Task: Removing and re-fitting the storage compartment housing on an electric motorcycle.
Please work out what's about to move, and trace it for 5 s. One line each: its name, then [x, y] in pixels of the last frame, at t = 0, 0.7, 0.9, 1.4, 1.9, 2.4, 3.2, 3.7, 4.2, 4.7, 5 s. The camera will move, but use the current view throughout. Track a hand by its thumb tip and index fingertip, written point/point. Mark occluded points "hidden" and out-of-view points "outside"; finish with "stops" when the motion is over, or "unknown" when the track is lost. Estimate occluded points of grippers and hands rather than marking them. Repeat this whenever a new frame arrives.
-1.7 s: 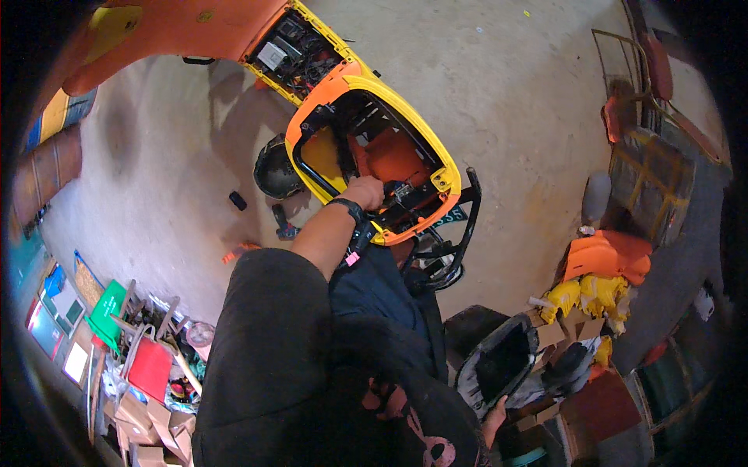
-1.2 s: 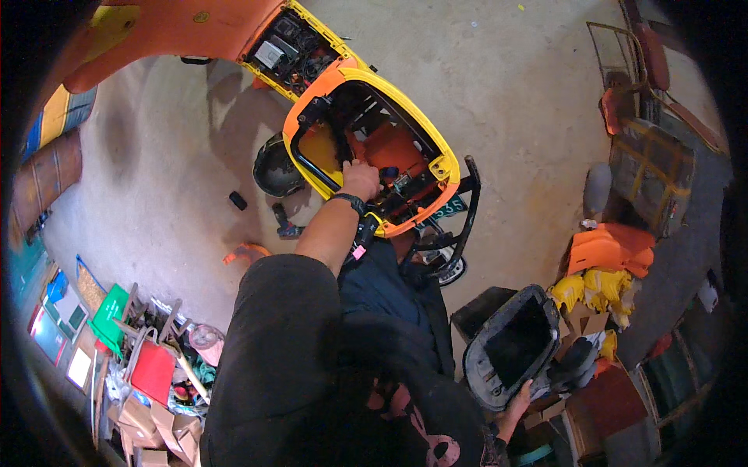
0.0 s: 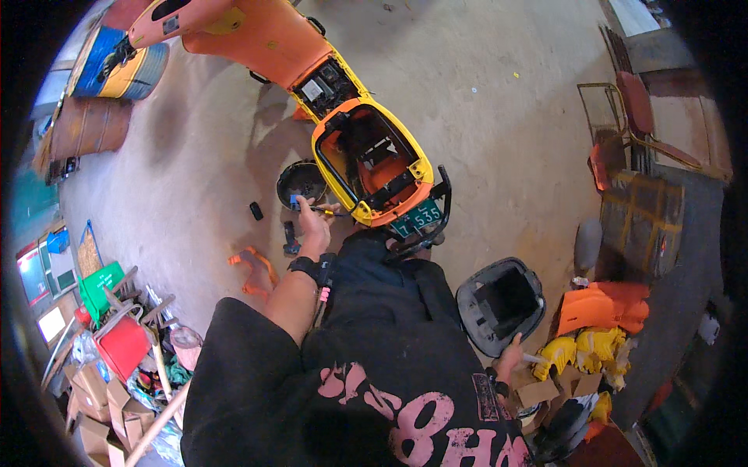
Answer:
black plastic storage bin: [500, 306] [508, 215] [481, 188] [425, 172] [421, 163] [404, 175] [383, 164] [378, 182] [490, 78] [454, 116] [429, 124]
cable with blue connector: [296, 202] [337, 189] [342, 187] [322, 191] [322, 191] [325, 188] [331, 181] [323, 198] stops
left hand: [300, 196]/[317, 198] [329, 192]/[336, 189] [335, 188]/[343, 186] [315, 193]/[328, 189] [318, 193]/[330, 192] [319, 190]/[332, 191] [322, 182]/[336, 183] [316, 197]/[330, 194] [312, 202]/[328, 198] [314, 208]/[329, 204] [316, 207]/[328, 206]
right hand: [519, 332]/[511, 338] [571, 254]/[570, 255] [564, 232]/[563, 226] [501, 192]/[499, 206] [499, 167]/[487, 175] [495, 217]/[474, 233] [472, 160]/[489, 141] [400, 130]/[425, 126] [554, 58]/[566, 47] [531, 72]/[513, 100] [477, 78]/[492, 89]

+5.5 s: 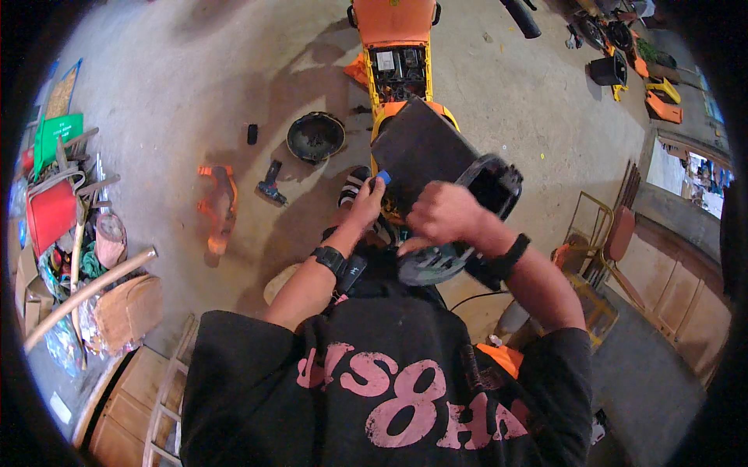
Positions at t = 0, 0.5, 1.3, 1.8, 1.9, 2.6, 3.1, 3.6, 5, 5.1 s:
black plastic storage bin: [442, 169] [428, 184] [452, 204] [442, 196] [426, 189] [416, 201] [406, 195] [400, 179] [388, 188] [381, 176]
cable with blue connector: [382, 177] [379, 172] hidden hidden hidden [398, 188] [385, 191] [351, 179] [358, 189] [353, 167]
left hand: [381, 175]/[383, 177] [371, 173]/[373, 177] [395, 225]/[393, 204] [380, 211]/[389, 202] [360, 210]/[377, 211] [343, 215]/[363, 222] [337, 213]/[352, 208] [354, 222]/[360, 199] [337, 236]/[343, 227] [332, 230]/[339, 225]
right hand: [410, 252]/[430, 221] [505, 234]/[489, 236] [510, 222]/[498, 236] [515, 212]/[505, 228] [507, 211]/[499, 229] [480, 231]/[477, 243] [473, 223]/[474, 232] [481, 188]/[479, 202] [435, 219]/[446, 222] [425, 210]/[436, 216]

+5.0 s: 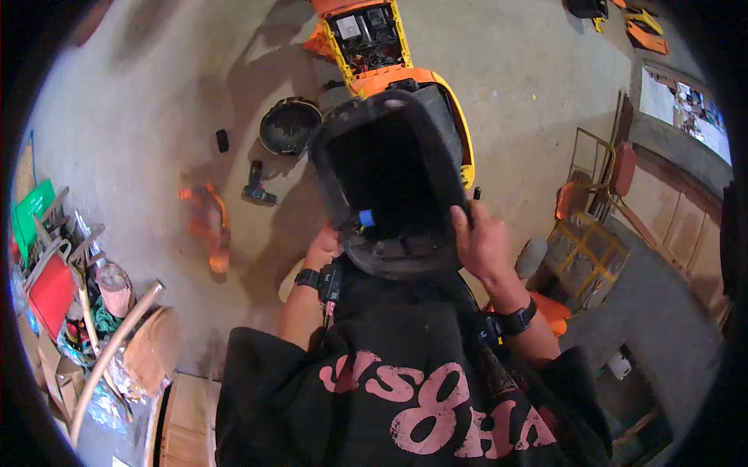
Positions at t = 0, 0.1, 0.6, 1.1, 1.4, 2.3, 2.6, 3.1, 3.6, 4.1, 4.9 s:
black plastic storage bin: [392, 181] [380, 170] [394, 172] [367, 161] [395, 169] [420, 140] [418, 138] stops
cable with blue connector: [366, 218] [356, 203] [443, 197] [443, 197] [443, 197] [443, 197] [361, 133] [381, 130] [405, 152] [439, 132] [454, 149]
left hand: [342, 227]/[345, 216] [335, 224]/[341, 216] [320, 208]/[335, 201] [296, 202]/[314, 192] [340, 207]/[342, 195] [384, 177]/[371, 181] [384, 180]/[376, 184] [386, 180]/[378, 176] [388, 175]/[382, 176] [387, 172]/[376, 173] [380, 165]/[369, 168]
right hand: [452, 210]/[465, 209] [440, 203]/[453, 205] [469, 211]/[469, 210] [415, 200]/[424, 205] [467, 198]/[466, 198] [477, 150]/[479, 155] [417, 162]/[417, 134] [433, 157]/[436, 142] [440, 173]/[446, 161] [453, 147]/[454, 137] [463, 143]/[472, 137]

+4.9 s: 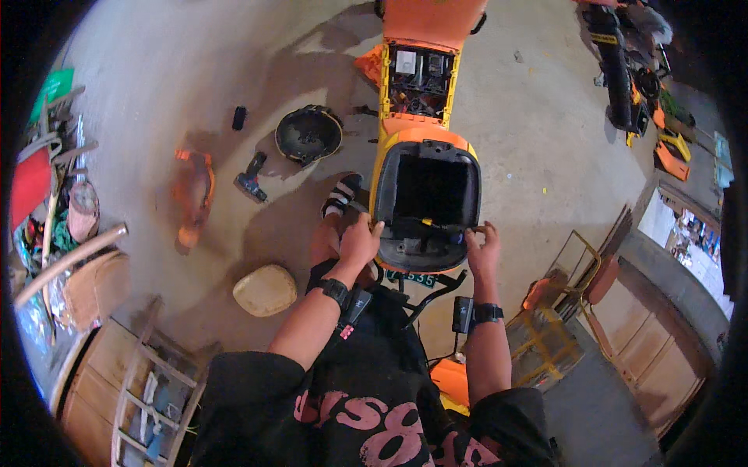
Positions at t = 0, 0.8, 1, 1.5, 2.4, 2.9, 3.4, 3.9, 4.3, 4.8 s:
black plastic storage bin: [427, 205] [424, 202] [425, 202] [426, 201] [417, 207] [428, 194] [433, 188] [430, 189] [430, 197] [423, 201]
cable with blue connector: [460, 237] [417, 199] stops
left hand: [383, 222]/[370, 220] [372, 192]/[362, 185] [372, 196]/[360, 186] [367, 195]/[355, 186] [365, 200]/[352, 190] [368, 194]/[361, 184] [419, 152]/[414, 146] [417, 149]/[412, 149] [415, 144]/[411, 142] [358, 209]/[342, 204]
right hand: [469, 231]/[479, 228] [465, 206]/[469, 208] [462, 209]/[468, 208] [461, 208]/[472, 203] [476, 154]/[465, 150] [451, 155]/[454, 144] [439, 169]/[444, 147] [445, 152]/[445, 150] [445, 148]/[446, 138] [461, 243]/[456, 242]

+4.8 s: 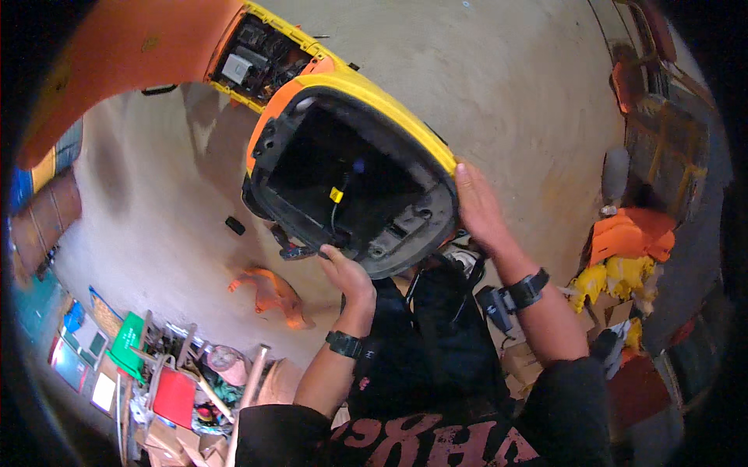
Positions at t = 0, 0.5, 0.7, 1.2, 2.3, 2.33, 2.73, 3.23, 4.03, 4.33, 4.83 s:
black plastic storage bin: [348, 182] [361, 185] [354, 185] [349, 190] [351, 190] [351, 190] [351, 190] [351, 190] [351, 190] [348, 189] [367, 170]
black metal rear rack: [458, 266] [458, 266] [458, 266] [458, 266] [476, 318] [472, 316] [468, 311] [480, 298] [466, 318] [468, 311] [443, 279]
left hand: [320, 245]/[317, 243] [319, 243]/[316, 240] [318, 244]/[323, 244] [324, 256]/[329, 244] [423, 283]/[432, 278] [419, 282]/[430, 277] [363, 293]/[375, 280] [383, 286]/[391, 279] [387, 283]/[398, 283] [412, 290]/[418, 293] [392, 264]/[383, 265]
right hand: [452, 168]/[457, 160] [423, 169]/[449, 166] [423, 168]/[447, 168] [443, 157]/[446, 158] [499, 248]/[490, 254] [499, 247]/[490, 254] [516, 249]/[505, 264] [499, 247]/[497, 260] [512, 174]/[512, 160] [403, 175]/[391, 125] [399, 130]/[431, 106]

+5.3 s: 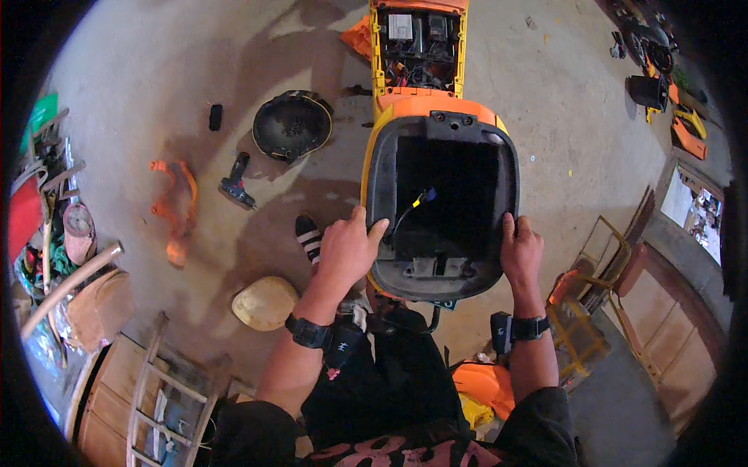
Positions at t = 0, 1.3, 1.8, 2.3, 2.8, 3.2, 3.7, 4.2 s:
black plastic storage bin: [442, 205] [495, 272] [488, 266] [479, 245] [467, 245] [523, 247] [601, 113] [534, 42]
cable with blue connector: [430, 194] [463, 324] [439, 306] [447, 276] [427, 271] [293, 239] [352, 150] [352, 150]
black metal rear rack: [400, 318] [400, 318] [400, 318] [400, 318] [400, 318] [400, 318] [380, 310] [403, 311]
left hand: [386, 222]/[361, 219] [396, 337]/[407, 325] [376, 319]/[385, 307] [395, 298]/[410, 279] [376, 295]/[392, 268] [300, 260]/[316, 250] [324, 254]/[337, 249] [392, 323]/[386, 296]
right hand: [508, 216]/[516, 234] [584, 303]/[583, 288] [580, 290]/[574, 274] [568, 285]/[570, 278] [541, 305]/[537, 291] [598, 360]/[596, 341] [647, 276]/[656, 266] [665, 190]/[652, 160]

